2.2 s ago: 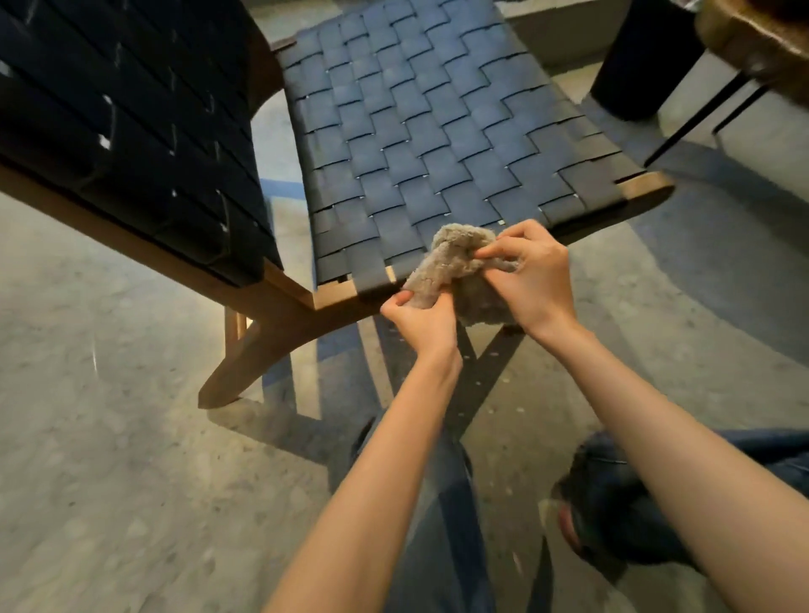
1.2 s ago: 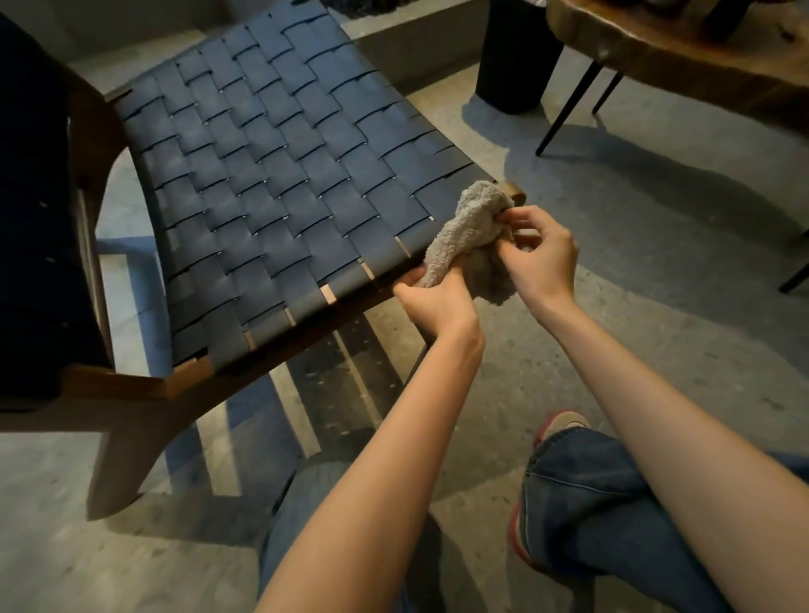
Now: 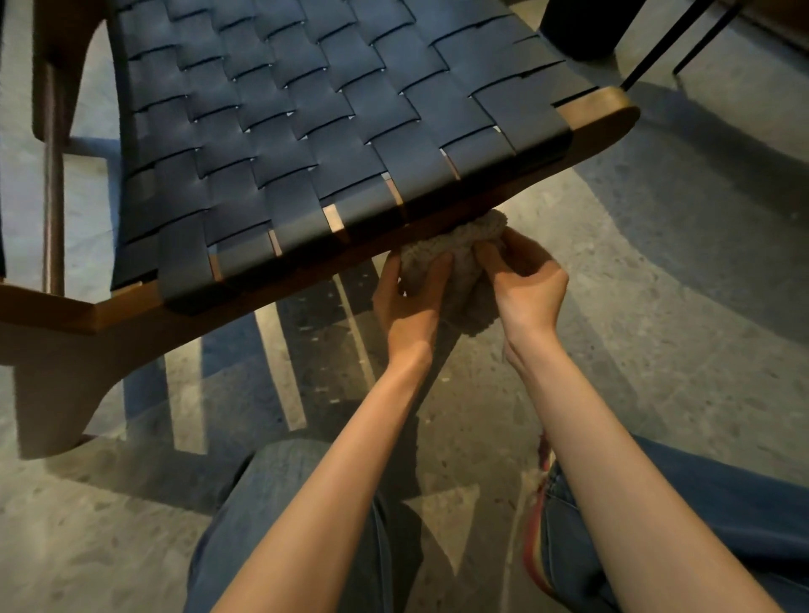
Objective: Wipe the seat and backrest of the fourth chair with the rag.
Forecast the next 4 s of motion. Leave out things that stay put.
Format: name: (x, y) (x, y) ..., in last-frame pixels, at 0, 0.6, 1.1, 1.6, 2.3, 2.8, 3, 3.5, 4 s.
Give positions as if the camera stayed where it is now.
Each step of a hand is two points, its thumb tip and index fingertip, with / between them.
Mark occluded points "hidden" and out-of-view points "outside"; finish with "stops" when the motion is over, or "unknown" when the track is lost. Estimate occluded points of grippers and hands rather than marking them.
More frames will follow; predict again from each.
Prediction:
grey fluffy rag: (455, 262) (457, 285) (459, 325) (458, 291) (382, 306) (34, 436) (16, 429) (67, 394) (72, 407)
left hand: (447, 262)/(420, 248) (448, 280)/(427, 260) (449, 320)/(434, 311) (459, 293)/(447, 286) (356, 305)/(344, 297) (14, 413)/outside outside (21, 389)/outside (36, 407)/(26, 367)
right hand: (475, 247)/(496, 230) (474, 276)/(469, 250) (474, 320)/(459, 307) (472, 282)/(478, 256) (396, 283)/(419, 263) (89, 393)/(126, 381) (104, 390)/(121, 394) (120, 390)/(139, 381) (89, 397)/(110, 375)

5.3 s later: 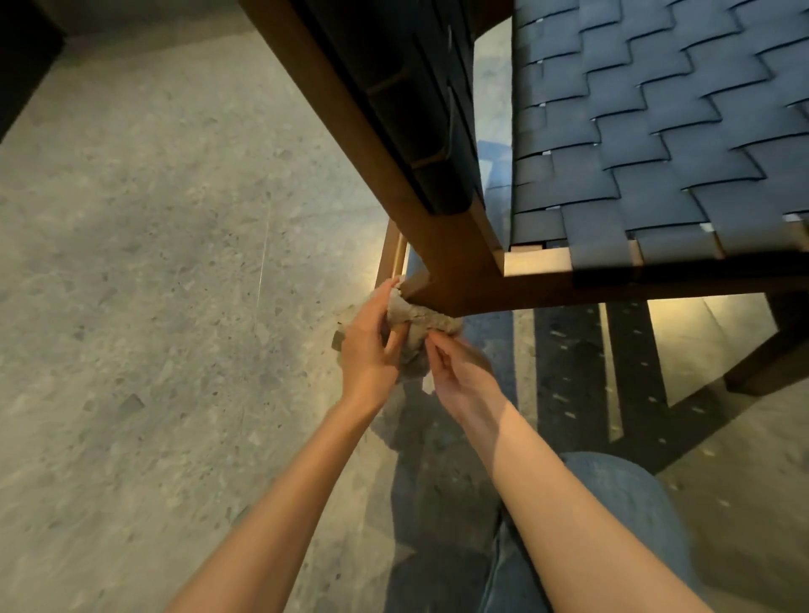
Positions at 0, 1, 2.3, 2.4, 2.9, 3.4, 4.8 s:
grey fluffy rag: (417, 326) (497, 266) (477, 260) (477, 265) (725, 45) hidden hidden
left hand: (406, 318)/(402, 273) (466, 263)/(424, 220) (424, 231)/(417, 209) (426, 241)/(427, 229) (579, 23)/(525, 78) unknown
right hand: (430, 333)/(433, 323) (486, 277)/(502, 206) (474, 244)/(498, 203) (477, 244)/(500, 209) outside unknown

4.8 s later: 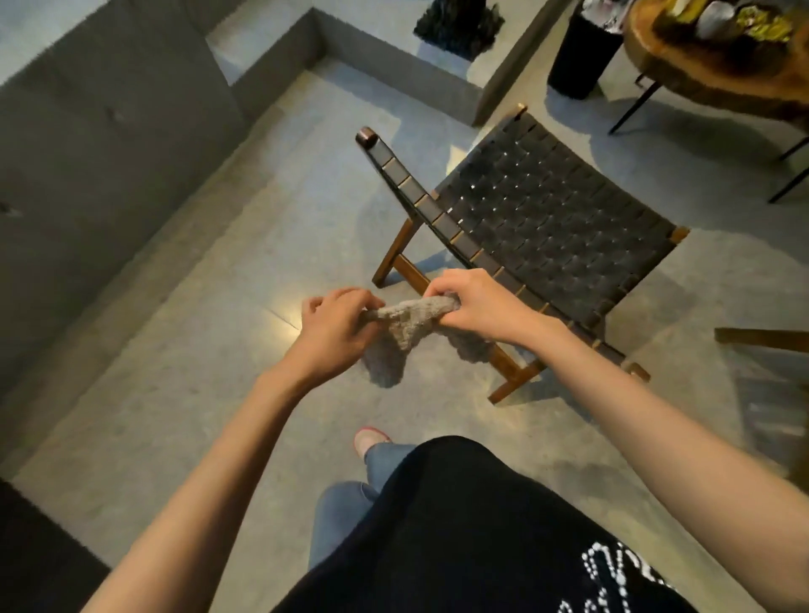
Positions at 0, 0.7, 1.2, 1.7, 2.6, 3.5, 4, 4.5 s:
grey fluffy rag: (412, 329) (393, 284) (424, 318) (474, 323) (578, 346) (568, 335) (568, 354) (565, 340)
left hand: (378, 316)/(379, 313) (384, 259)/(379, 257) (424, 302)/(426, 309) (462, 316)/(481, 316) (499, 293)/(526, 301) stops
right hand: (428, 319)/(421, 309) (426, 278)/(427, 293) (435, 312)/(442, 307) (477, 328)/(487, 326) (555, 330)/(583, 334) (557, 341)/(573, 328) (568, 345)/(576, 345) (556, 329)/(564, 331)

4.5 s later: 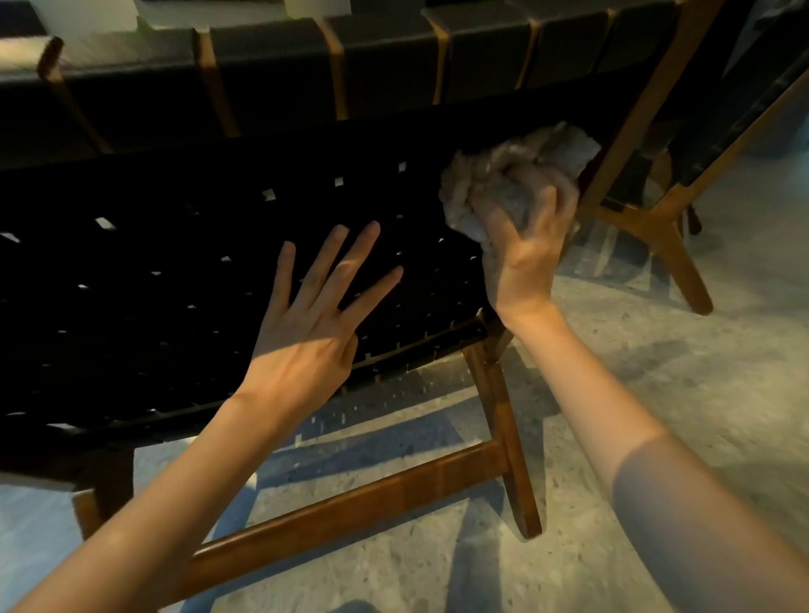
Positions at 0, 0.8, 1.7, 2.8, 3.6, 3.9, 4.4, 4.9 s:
grey fluffy rag: (512, 179) (460, 323) (434, 232) (367, 196) (394, 355) (366, 351) (330, 222) (361, 348)
left hand: (336, 315)/(393, 255) (316, 324)/(363, 256) (282, 322)/(320, 251) (256, 330)/(261, 246) (253, 332)/(263, 258) (235, 333)/(232, 251) (236, 334)/(226, 246) (221, 349)/(209, 281)
right hand: (479, 196)/(492, 175) (462, 340)/(445, 329) (408, 250)/(399, 232) (378, 229)/(364, 198) (384, 366)/(361, 340) (378, 370)/(351, 342) (354, 232)/(323, 200) (353, 370)/(325, 347)

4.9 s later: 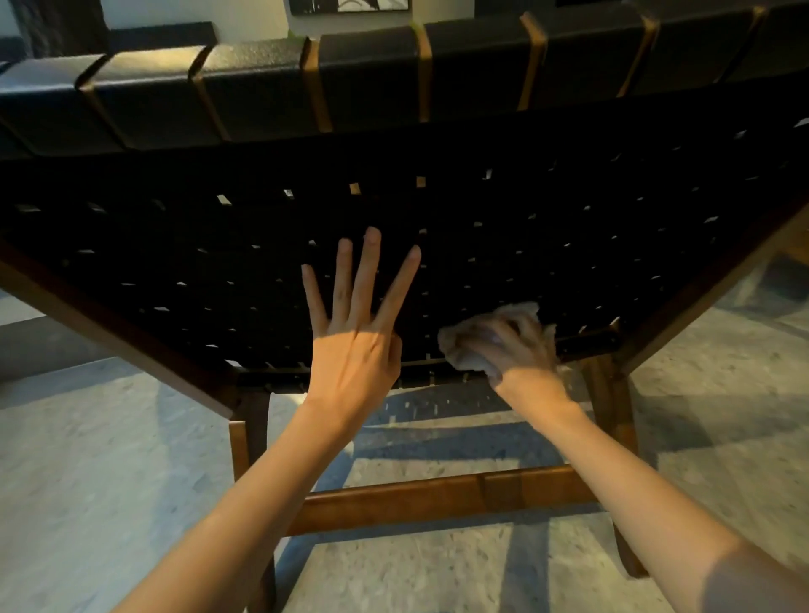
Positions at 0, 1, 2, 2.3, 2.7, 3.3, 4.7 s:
grey fluffy rag: (493, 337) (437, 201) (342, 265) (329, 213) (379, 348) (264, 304) (175, 323)
left hand: (386, 314)/(401, 250) (321, 312)/(333, 239) (260, 331)/(246, 257) (253, 331)/(242, 253) (243, 337)/(239, 272) (151, 346)/(77, 296) (94, 323)/outside
right hand: (482, 357)/(457, 331) (417, 226)/(423, 196) (376, 260)/(310, 227) (326, 234)/(307, 205) (360, 364)/(346, 342) (284, 298)/(209, 274) (189, 307)/(122, 289)

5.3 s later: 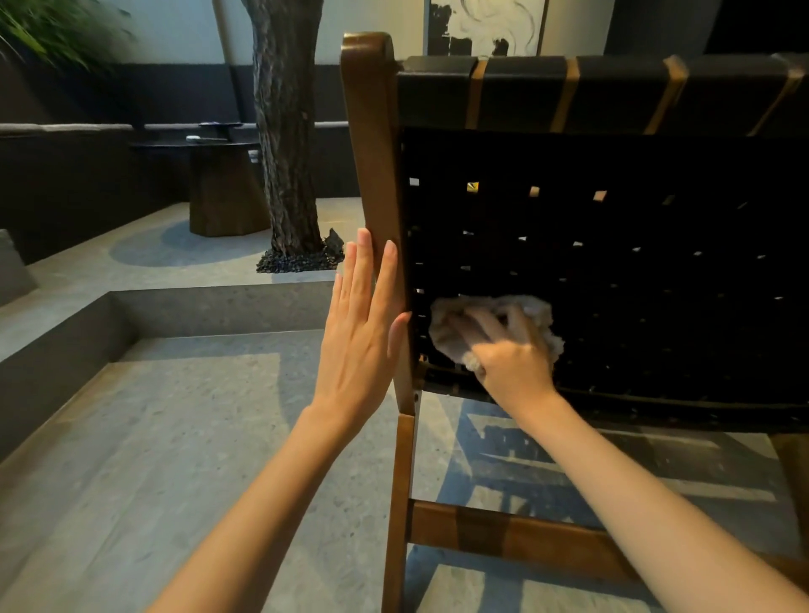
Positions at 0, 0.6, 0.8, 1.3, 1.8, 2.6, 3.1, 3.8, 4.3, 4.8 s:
grey fluffy rag: (493, 329) (474, 333) (450, 222) (438, 226) (458, 382) (564, 405) (798, 440) outside outside outside
left hand: (408, 305)/(378, 239) (347, 334)/(363, 253) (356, 326)/(364, 241) (363, 344)/(369, 262) (376, 393)/(380, 320) (483, 432)/(496, 376) (659, 442)/(675, 389) (696, 438)/(700, 400) (721, 448)/(703, 409) (728, 440)/(699, 408)
right hand: (487, 351)/(461, 316) (472, 323)/(457, 293) (446, 227)/(468, 153) (419, 272)/(426, 235) (431, 395)/(441, 381) (558, 447)/(541, 423) (793, 471)/(769, 428) outside outside outside

